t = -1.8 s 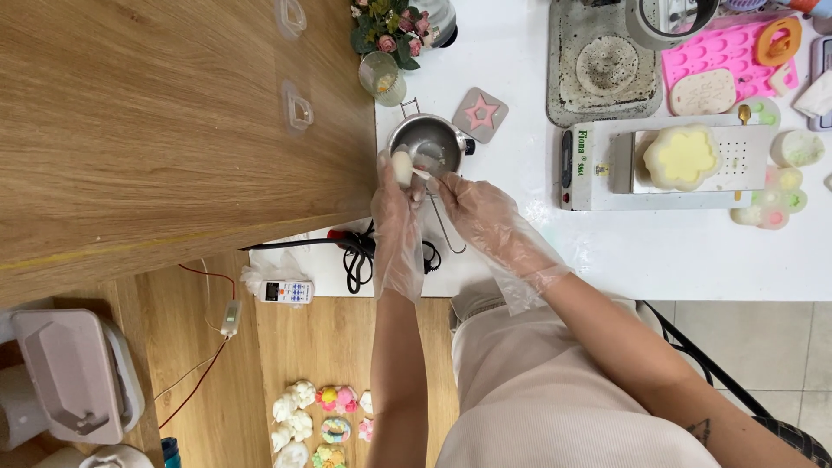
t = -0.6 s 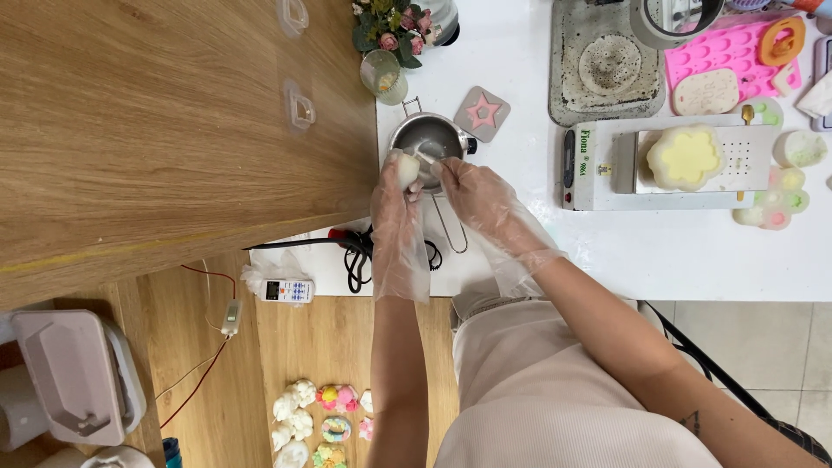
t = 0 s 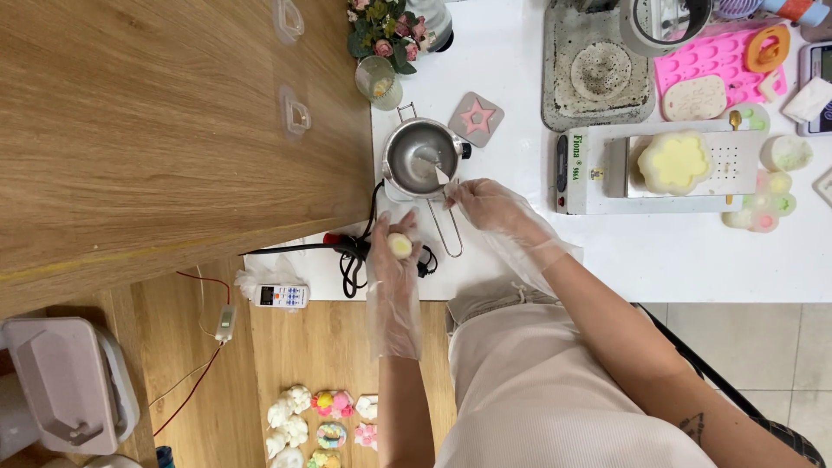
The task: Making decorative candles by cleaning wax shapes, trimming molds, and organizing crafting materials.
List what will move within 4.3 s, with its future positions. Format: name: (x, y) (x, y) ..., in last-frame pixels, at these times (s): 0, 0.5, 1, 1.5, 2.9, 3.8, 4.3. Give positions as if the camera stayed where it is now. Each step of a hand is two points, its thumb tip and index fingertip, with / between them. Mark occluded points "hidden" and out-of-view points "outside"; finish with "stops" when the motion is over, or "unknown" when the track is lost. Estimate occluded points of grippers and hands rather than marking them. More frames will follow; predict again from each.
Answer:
small round cream wax candle: (400, 244) (427, 244) (431, 246) (431, 246) (441, 248) (416, 207) (414, 179)
yellow-handled scraper knife: (447, 185) (455, 190) (468, 205) (454, 205) (473, 179) (463, 171) (438, 188)
left hand: (382, 216)/(395, 219) (414, 216)/(430, 234) (416, 218)/(432, 236) (415, 219)/(433, 236) (429, 221)/(439, 227) (380, 190)/(413, 189) (379, 159)/(415, 164)
right hand: (450, 184)/(450, 208) (456, 191)/(465, 212) (470, 202)/(477, 224) (462, 208)/(460, 229) (483, 183)/(482, 178) (472, 181)/(465, 181) (455, 196)/(446, 182)

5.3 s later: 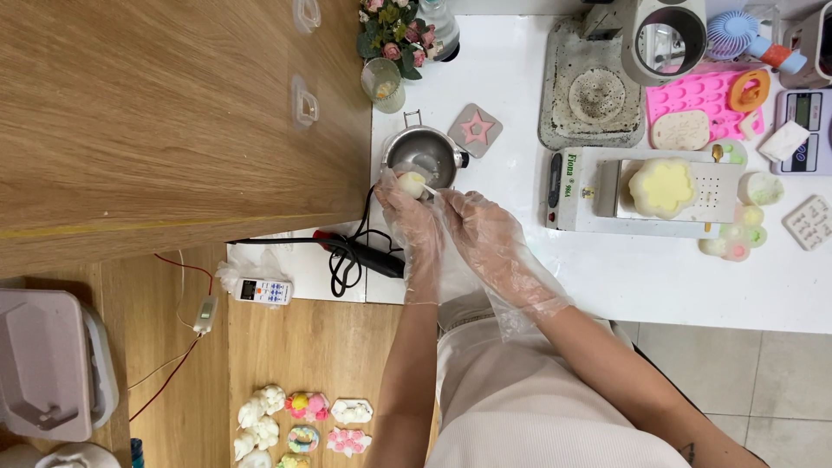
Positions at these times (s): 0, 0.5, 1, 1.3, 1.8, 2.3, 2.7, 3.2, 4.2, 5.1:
yellow-handled scraper knife: (435, 194) (429, 193) (432, 187) (429, 190) (429, 189) (434, 186) (432, 182) (430, 173) stops
left hand: (383, 173)/(401, 176) (381, 181)/(396, 179) (382, 181)/(398, 177) (381, 181)/(399, 175) (389, 176)/(412, 177) (388, 160)/(411, 169) (386, 163)/(414, 165) (379, 164)/(412, 173) stops
right hand: (449, 206)/(445, 198) (443, 206)/(438, 195) (440, 197)/(440, 189) (441, 202)/(437, 190) (439, 199)/(438, 189) (444, 196)/(438, 181) (444, 195)/(434, 177) (441, 183)/(437, 171) stops

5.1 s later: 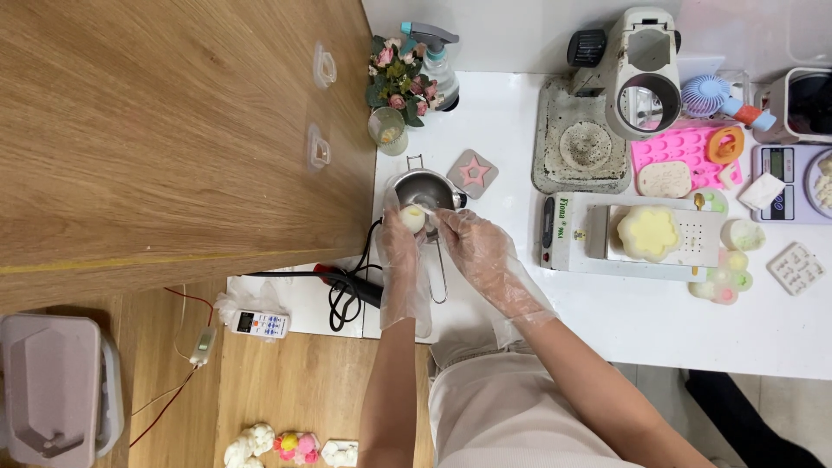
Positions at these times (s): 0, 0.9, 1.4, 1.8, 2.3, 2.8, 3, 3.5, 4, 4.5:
small round cream wax candle: (412, 218) (416, 224) (412, 214) (409, 218) (407, 277) (450, 286) (446, 290) (449, 288) stops
yellow-handled scraper knife: (433, 214) (438, 222) (434, 220) (453, 231) (456, 234) (456, 245) (457, 253) (461, 237) (468, 244) (467, 248)
left hand: (387, 204)/(415, 215) (419, 225)/(403, 215) (418, 216)/(397, 209) (389, 198)/(409, 210) (397, 265)/(420, 265) (432, 272)/(453, 280) (428, 272)/(448, 280) (432, 270)/(454, 281) (435, 266)/(460, 277) (435, 270)/(455, 283)
right hand: (440, 223)/(438, 213) (446, 231)/(445, 221) (437, 225)/(444, 225) (454, 235)/(458, 243) (461, 236)/(461, 256) (461, 251)/(472, 261) (465, 258)/(477, 268) (465, 240)/(469, 245) (475, 253)/(475, 240) (470, 253)/(464, 264)

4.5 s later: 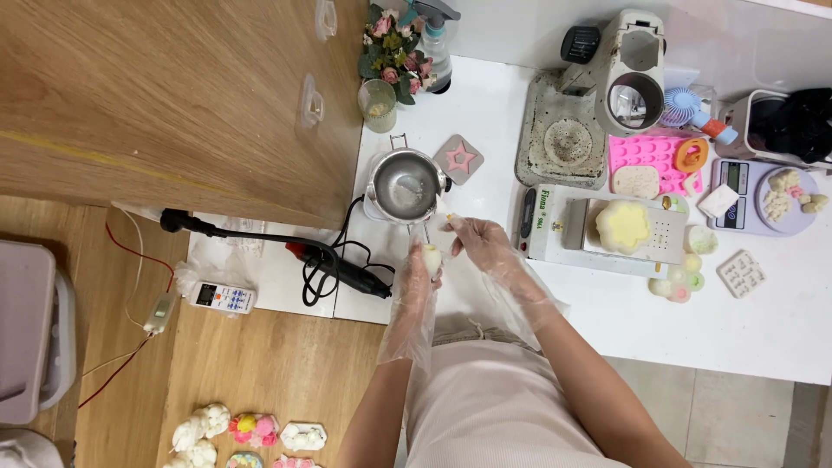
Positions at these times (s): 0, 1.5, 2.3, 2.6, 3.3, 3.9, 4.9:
small round cream wax candle: (432, 259) (397, 274) (395, 217) (388, 212) (594, 265) (747, 266) (616, 171)
yellow-handled scraper knife: (450, 217) (509, 276) (428, 212) (453, 195) (648, 269) (792, 259) (625, 164)
left hand: (415, 241)/(434, 256) (370, 263)/(410, 257) (375, 206)/(407, 215) (371, 202)/(408, 215) (601, 230)/(585, 244) (652, 302)/(645, 272) (651, 441)/(608, 416)
right hand: (453, 221)/(446, 234) (498, 283)/(494, 279) (435, 216)/(436, 217) (454, 200)/(459, 215) (624, 294)/(624, 252) (762, 285)/(771, 254) (631, 173)/(626, 158)

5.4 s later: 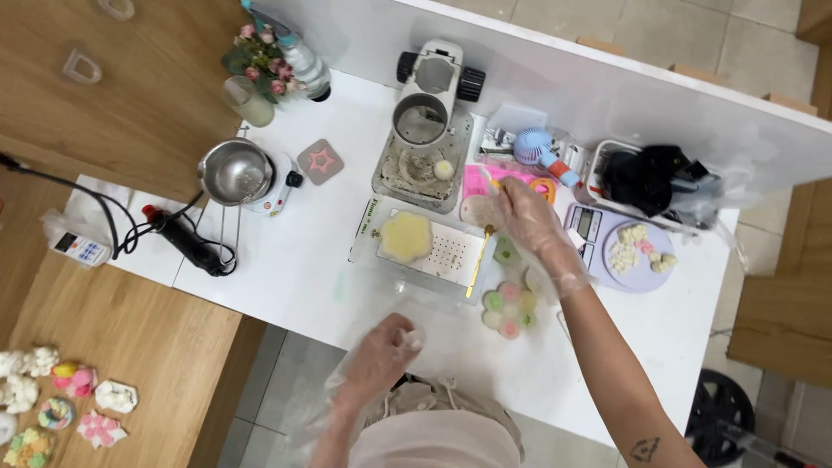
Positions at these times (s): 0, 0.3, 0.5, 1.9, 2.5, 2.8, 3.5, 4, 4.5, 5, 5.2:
yellow-handled scraper knife: (493, 183) (503, 275) (482, 281) (470, 266) (319, 221) (245, 185) (248, 167) (486, 277) (476, 256) (468, 262) (467, 264)
left hand: (417, 341)/(410, 331) (457, 318)/(452, 292) (443, 313)/(432, 266) (445, 296)/(460, 253) (339, 253)/(316, 210) (250, 211)/(233, 182) (211, 192)/(223, 178) (385, 306)/(388, 267) (453, 309)/(436, 260) (454, 299)/(442, 253) (456, 300)/(443, 252)
right hand: (494, 195)/(497, 190) (507, 288)/(507, 276) (486, 293)/(489, 296) (466, 263)/(478, 283) (315, 216)/(337, 225) (249, 181)/(259, 183) (250, 173)/(261, 172) (484, 282)/(490, 273) (485, 268)/(482, 256) (487, 278)/(475, 256) (485, 281)/(474, 257)

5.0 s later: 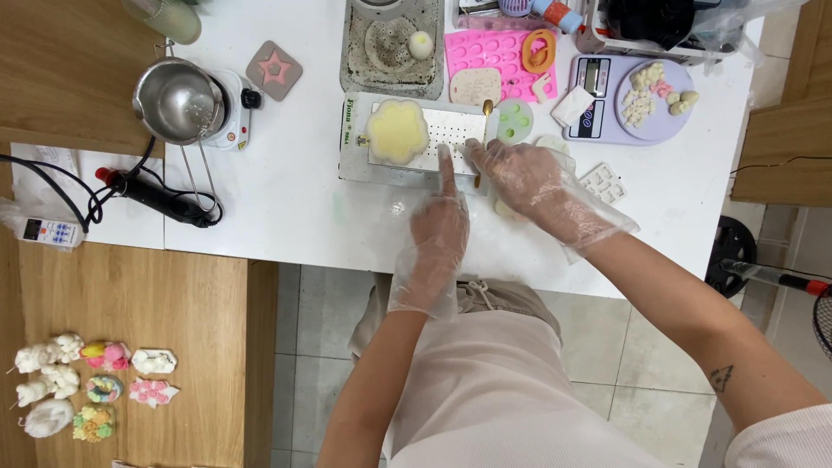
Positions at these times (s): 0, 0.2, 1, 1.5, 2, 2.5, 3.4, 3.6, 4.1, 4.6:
yellow-handled scraper knife: (467, 152) (467, 155) (464, 158) (461, 162) (453, 178) (453, 176) (444, 186) (462, 190) (271, 154) (139, 89)
left hand: (458, 199)/(435, 150) (461, 199)/(436, 149) (450, 212)/(415, 169) (447, 219)/(417, 175) (442, 222)/(426, 172) (438, 224)/(426, 170) (441, 225)/(430, 168) (452, 229)/(440, 175) (304, 194)/(248, 143) (183, 146)/(147, 85)
right hand: (492, 165)/(474, 143) (490, 169)/(473, 145) (493, 169)/(473, 144) (491, 178)/(468, 153) (473, 205)/(462, 169) (470, 201)/(466, 173) (447, 196)/(451, 184) (465, 203)/(466, 189) (277, 165)/(276, 145) (132, 90)/(148, 91)

